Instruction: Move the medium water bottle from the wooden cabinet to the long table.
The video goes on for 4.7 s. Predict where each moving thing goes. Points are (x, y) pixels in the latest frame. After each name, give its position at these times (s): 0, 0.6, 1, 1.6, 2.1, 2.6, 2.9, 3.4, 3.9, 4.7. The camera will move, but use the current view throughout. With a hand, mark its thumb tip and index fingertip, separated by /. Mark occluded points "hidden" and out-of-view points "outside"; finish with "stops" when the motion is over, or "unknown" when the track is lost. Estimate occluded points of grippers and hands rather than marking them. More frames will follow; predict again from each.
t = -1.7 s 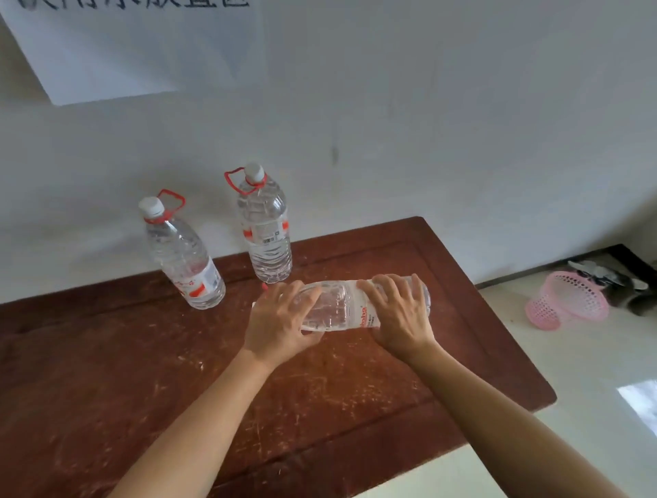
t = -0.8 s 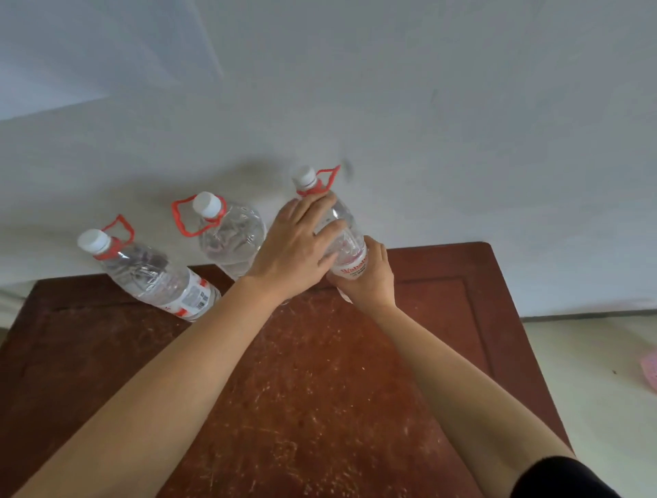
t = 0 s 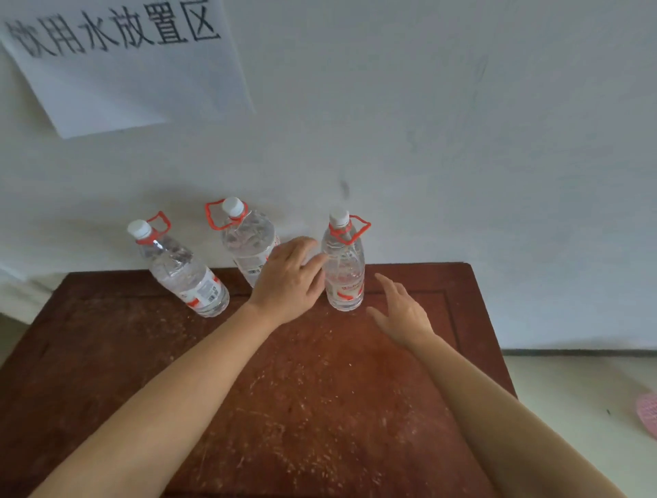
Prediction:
left hand: (318, 267)/(318, 255) outside/(23, 486) unknown
right hand: (366, 309)/(378, 273) (184, 424)/(189, 369) unknown

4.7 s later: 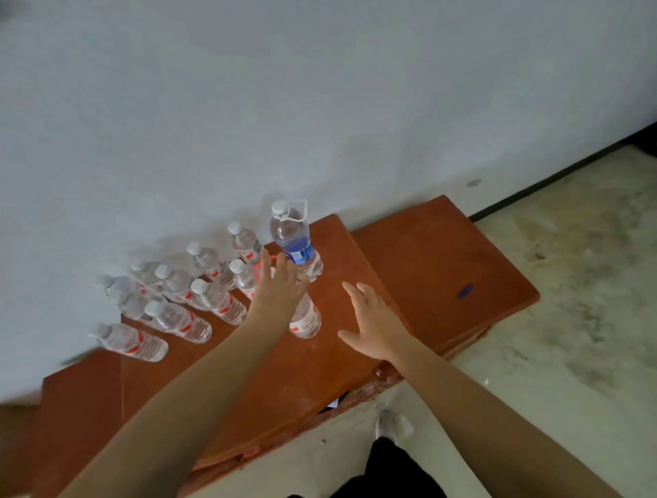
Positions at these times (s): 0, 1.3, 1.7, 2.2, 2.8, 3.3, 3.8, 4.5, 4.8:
medium water bottle with red label and handle: (298, 306) (270, 356) (338, 298) (431, 354) hidden hidden hidden hidden hidden
left hand: (283, 309)/(304, 268) (239, 371)/(225, 342) (319, 313)/(306, 268) (390, 377)/(406, 320) unknown
right hand: (338, 330)/(346, 280) (288, 358)/(278, 326) (352, 311)/(350, 271) (440, 398)/(478, 369) unknown

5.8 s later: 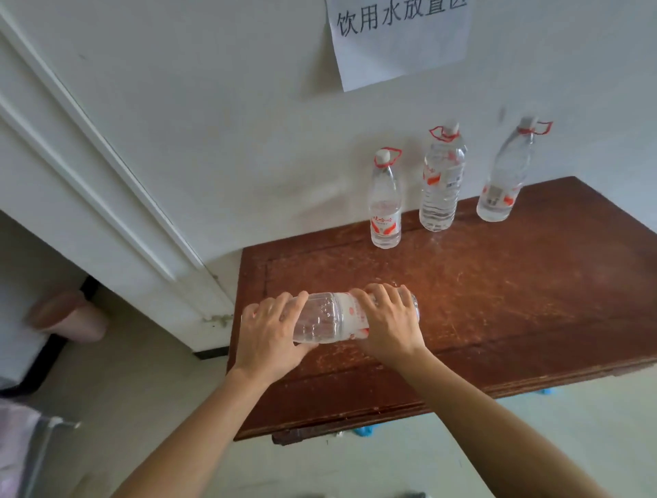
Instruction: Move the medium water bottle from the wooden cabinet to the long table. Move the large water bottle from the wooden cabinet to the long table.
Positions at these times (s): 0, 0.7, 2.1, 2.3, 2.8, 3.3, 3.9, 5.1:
medium water bottle with red label and handle: (331, 317) (312, 256) (333, 214) (333, 214) (333, 214) hidden hidden hidden
left hand: (317, 344)/(299, 294) (296, 246)/(271, 229) (322, 200)/(312, 190) (298, 201)/(288, 197) (198, 321)/(172, 324) unknown
right hand: (350, 339)/(356, 295) (329, 273)/(338, 246) (338, 247)/(351, 223) (337, 232)/(346, 211) (242, 287)/(235, 262) unknown

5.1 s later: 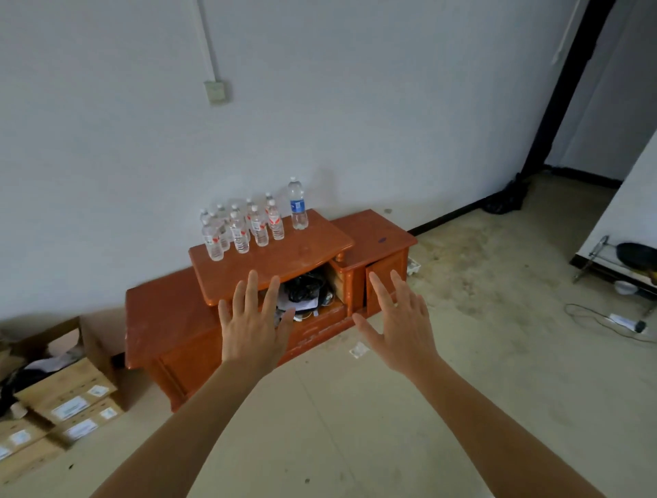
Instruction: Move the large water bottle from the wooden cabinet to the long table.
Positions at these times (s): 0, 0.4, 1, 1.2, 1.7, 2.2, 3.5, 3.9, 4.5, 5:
large water bottle with blue label: (297, 204) (297, 204) (297, 204) (297, 204) (297, 204) (296, 202) (405, 182) (513, 255) outside hidden
left hand: (291, 306)/(274, 280) (316, 234)/(303, 221) (303, 184)/(294, 179) (296, 177)/(290, 170) (299, 195)/(307, 176) (289, 195)/(299, 181) (382, 186)/(389, 163) (484, 244)/(503, 219) outside unknown
right hand: (357, 313)/(375, 273) (357, 239)/(371, 217) (322, 190)/(330, 175) (315, 188)/(323, 176) (307, 204)/(317, 197) (291, 212)/(297, 210) (408, 201)/(420, 177) (500, 295)/(536, 260) unknown

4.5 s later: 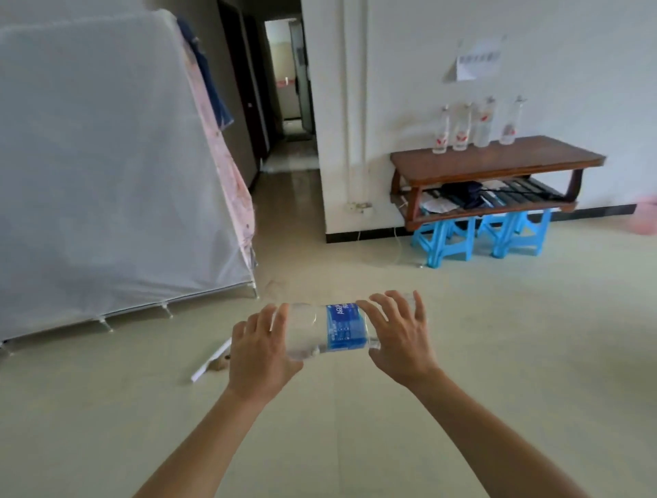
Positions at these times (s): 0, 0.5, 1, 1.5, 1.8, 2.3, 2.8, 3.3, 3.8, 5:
large water bottle with blue label: (331, 328) (426, 225) (469, 173) (455, 149) (458, 139) (448, 132) (415, 134) (411, 129) (417, 124) (431, 117)
left hand: (300, 374)/(285, 317) (399, 244)/(400, 209) (446, 186)/(451, 157) (439, 159)/(442, 141) (446, 147)/(446, 133) (438, 141)/(435, 128) (408, 141)/(404, 130) (404, 130)/(407, 119) (419, 120)/(411, 109) (423, 127)/(413, 123)
right hand: (375, 360)/(361, 308) (454, 257)/(455, 218) (486, 199)/(491, 172) (467, 167)/(472, 149) (468, 155)/(474, 140) (457, 144)/(457, 133) (422, 144)/(422, 135) (412, 143)/(415, 137) (415, 143)/(421, 138) (430, 142)/(429, 140)

